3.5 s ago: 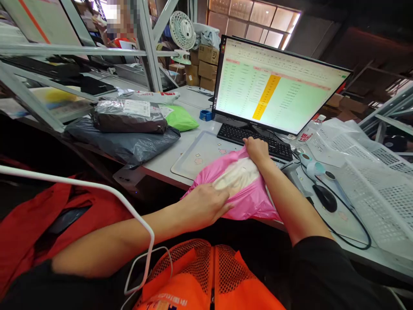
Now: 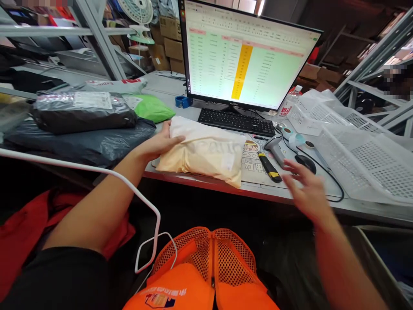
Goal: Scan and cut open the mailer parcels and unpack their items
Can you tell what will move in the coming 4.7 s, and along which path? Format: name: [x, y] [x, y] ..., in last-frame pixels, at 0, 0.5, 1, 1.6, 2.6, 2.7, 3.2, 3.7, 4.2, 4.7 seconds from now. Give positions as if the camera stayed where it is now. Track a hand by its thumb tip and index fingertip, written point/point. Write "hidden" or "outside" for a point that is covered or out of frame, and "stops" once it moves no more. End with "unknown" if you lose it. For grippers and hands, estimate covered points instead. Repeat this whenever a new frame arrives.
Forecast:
larger white and yellow pouch: [203, 153] [200, 137] [188, 149] [201, 151] [204, 151] [195, 151] [157, 144] [131, 145] [191, 144] [201, 156]
white and yellow beauty pouch: hidden hidden hidden hidden [197, 98] [243, 58] [285, 69] [242, 157] stops
left hand: [189, 136]/[176, 123] [150, 121]/[156, 121] [179, 128]/[173, 129] [154, 134]/[149, 137] [190, 162]/[175, 145] [185, 157]/[178, 153] [123, 146]/[122, 151] [91, 116]/[90, 119] [159, 114]/[128, 83] [247, 106]/[243, 111]
right hand: [286, 174]/[286, 160] [248, 130]/[252, 122] [193, 128]/[181, 119] [278, 136]/[275, 135] [244, 115]/[242, 118] [301, 66]/[295, 86] [299, 78]/[299, 85] [206, 158]/[208, 126] [236, 111]/[231, 120] [243, 111]/[245, 133]

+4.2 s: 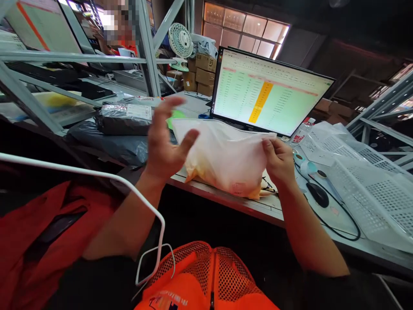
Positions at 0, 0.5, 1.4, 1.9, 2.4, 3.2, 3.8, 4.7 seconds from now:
larger white and yellow pouch: [226, 159] [237, 171] [207, 156] stops
white and yellow beauty pouch: [267, 184] [267, 184] [267, 184] [267, 184] [267, 184] [266, 168] [270, 124] [233, 159]
gray barcode scanner: hidden hidden [292, 171] [289, 170] [268, 158] [327, 156] [380, 166] [296, 168]
left hand: [205, 133]/[189, 109] [275, 136]/[270, 139] [197, 142]/[195, 129] [228, 175]/[227, 156] [221, 176]/[227, 157] [246, 199]/[255, 167] [224, 125]/[222, 123] [234, 174]/[233, 153]
right hand: [264, 138]/[255, 143] [273, 140]/[269, 156] [286, 171]/[289, 164] [284, 177]/[289, 175] [271, 175]/[275, 177] [312, 166]/[318, 175] [348, 169]/[350, 178] [291, 184]/[289, 185]

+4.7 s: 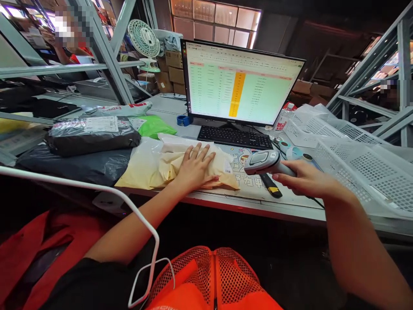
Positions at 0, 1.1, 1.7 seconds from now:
gray barcode scanner: [267, 164] [270, 164] [275, 164]
left hand: [218, 176]/[214, 153] [195, 173]/[193, 151] [177, 185]/[170, 162]
right hand: [271, 178]/[271, 178] [273, 175]/[273, 175] [273, 169]/[280, 163]

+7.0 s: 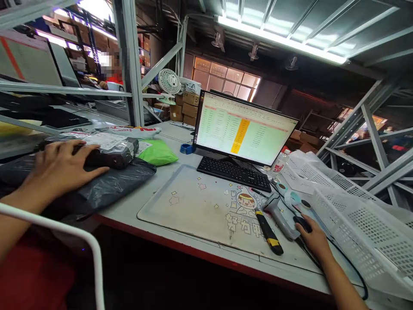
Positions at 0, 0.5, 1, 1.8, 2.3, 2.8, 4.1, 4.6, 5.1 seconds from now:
gray barcode scanner: [280, 215] [280, 215] [280, 215] [277, 210] [283, 182] [265, 183] hidden [278, 223] [278, 223]
black and yellow utility knife: [268, 232] [268, 232] [268, 232] [268, 232] [268, 232] [268, 232] [268, 232] [264, 221] [249, 194]
small taped dark gray mailer: [98, 149] [106, 149] [113, 146] [217, 209] [220, 210] [219, 212] [220, 210] [220, 205] [209, 186]
left hand: [109, 156]/[95, 144] [109, 153]/[94, 140] [107, 152]/[94, 142] [207, 223]/[201, 192] [205, 223]/[202, 197] [203, 224]/[202, 199] [203, 222]/[202, 198] [200, 211]/[200, 198] [187, 190]/[191, 204]
right hand: [296, 223]/[298, 215] [296, 222]/[301, 219] [299, 221]/[302, 217] [277, 221]/[282, 211] [281, 193]/[291, 203] [264, 192]/[275, 201] [249, 184]/[251, 180] [259, 222]/[258, 211] [257, 203]/[252, 189]

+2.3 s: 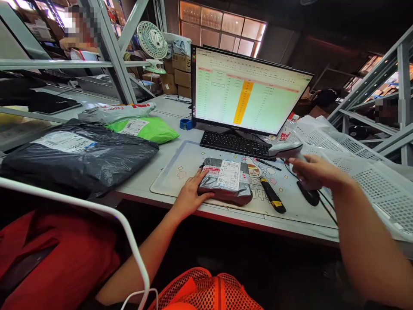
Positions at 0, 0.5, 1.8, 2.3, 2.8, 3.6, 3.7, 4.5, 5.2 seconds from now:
gray barcode scanner: [288, 149] [270, 152] hidden [283, 186] stops
black and yellow utility knife: [272, 195] [272, 195] [272, 195] [267, 187] [253, 163] [267, 186] [264, 188] hidden hidden
small taped dark gray mailer: [226, 180] [225, 182] [225, 180] [225, 176] [212, 159] [219, 174] [219, 174] [220, 177] [219, 179]
left hand: [212, 192]/[207, 170] [210, 193]/[207, 171] [210, 191]/[207, 171] [206, 182]/[205, 171] [191, 164]/[197, 177] [205, 189]/[200, 202] [212, 200]/[205, 210] [224, 172]/[224, 172] [224, 174]/[224, 167]
right hand: [285, 160]/[295, 169] [268, 161]/[279, 168] [253, 155]/[255, 150] [263, 188]/[262, 179] [261, 172]/[256, 159] [272, 198]/[266, 185] [270, 198]/[265, 188] [223, 160]/[215, 154] [224, 160]/[217, 154]

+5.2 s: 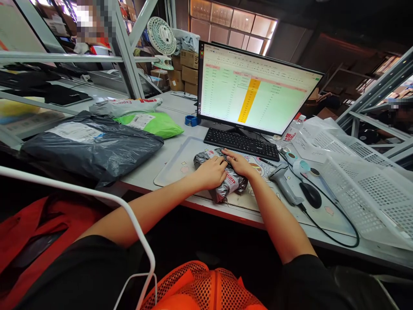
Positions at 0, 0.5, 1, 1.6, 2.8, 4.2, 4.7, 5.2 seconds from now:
small taped dark gray mailer: [221, 176] [221, 175] [218, 178] [221, 178] [215, 196] [253, 198] hidden hidden
white and blue beauty box: hidden hidden hidden [239, 180] [234, 200] [175, 152] [200, 150] [211, 158]
left hand: [226, 172]/[226, 164] [227, 171]/[224, 172] [236, 179]/[226, 182] [220, 197]/[218, 199] [214, 211]/[236, 197] [151, 157]/[157, 151] [177, 152]/[186, 147] [194, 165]/[188, 157]
right hand: [227, 157]/[220, 151] [225, 163]/[219, 152] [218, 158]/[215, 153] [231, 155]/[225, 151] [227, 171]/[224, 166] [270, 193]/[264, 203] unknown

